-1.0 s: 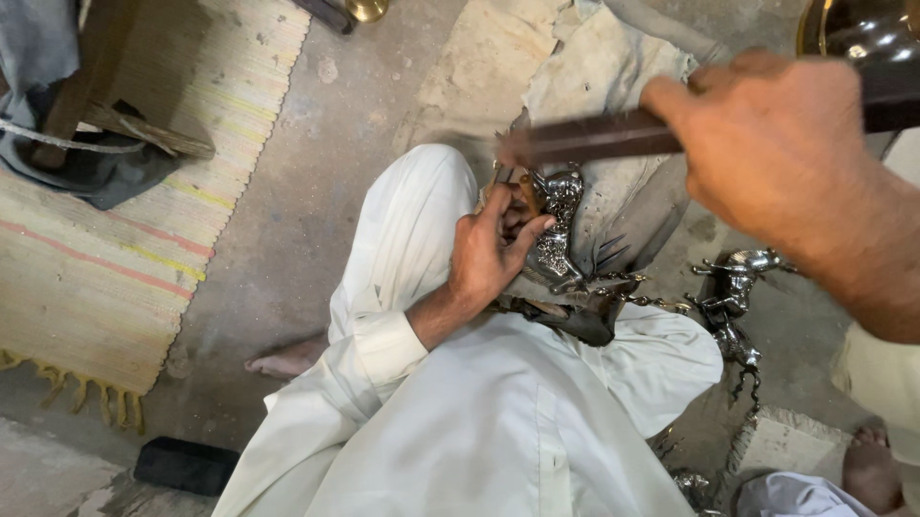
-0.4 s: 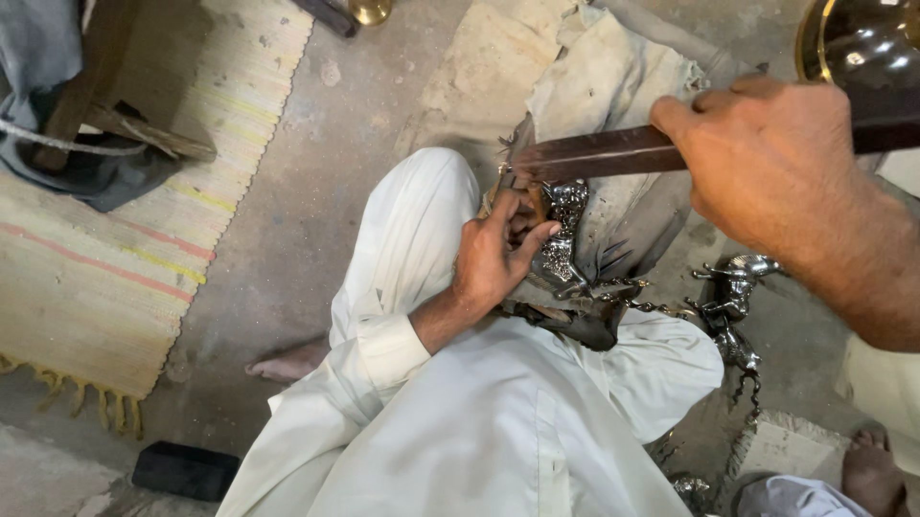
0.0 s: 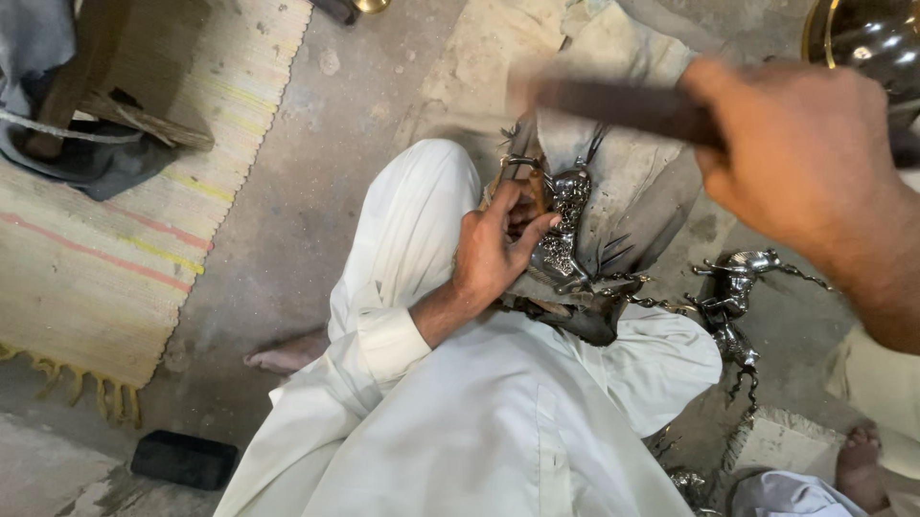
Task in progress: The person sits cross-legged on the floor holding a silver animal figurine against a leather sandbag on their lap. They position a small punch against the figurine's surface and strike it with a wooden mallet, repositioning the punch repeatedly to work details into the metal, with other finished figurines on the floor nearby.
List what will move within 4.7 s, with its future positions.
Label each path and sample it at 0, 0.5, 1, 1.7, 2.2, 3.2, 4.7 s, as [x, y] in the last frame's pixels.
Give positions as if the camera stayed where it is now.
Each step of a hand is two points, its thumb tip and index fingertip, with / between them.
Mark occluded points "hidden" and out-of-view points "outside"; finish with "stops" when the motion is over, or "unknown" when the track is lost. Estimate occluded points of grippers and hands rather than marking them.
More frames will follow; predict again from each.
dark wooden mallet stick: [712, 121] [716, 163] [718, 150] [716, 145] [719, 167] [724, 173] [714, 205]
small metal punch: [525, 213] [526, 219] [527, 218] [526, 217] [523, 224] [529, 222] [527, 231]
left hand: [554, 218]/[526, 200] [553, 229]/[532, 210] [555, 226]/[529, 203] [553, 222]/[532, 198] [551, 236]/[533, 212] [551, 233]/[538, 210] [553, 239]/[529, 225]
right hand: [708, 141]/[700, 95] [718, 177]/[696, 141] [726, 174]/[708, 136] [727, 172]/[715, 125] [734, 179]/[716, 142] [736, 218]/[728, 169] [731, 233]/[728, 186]

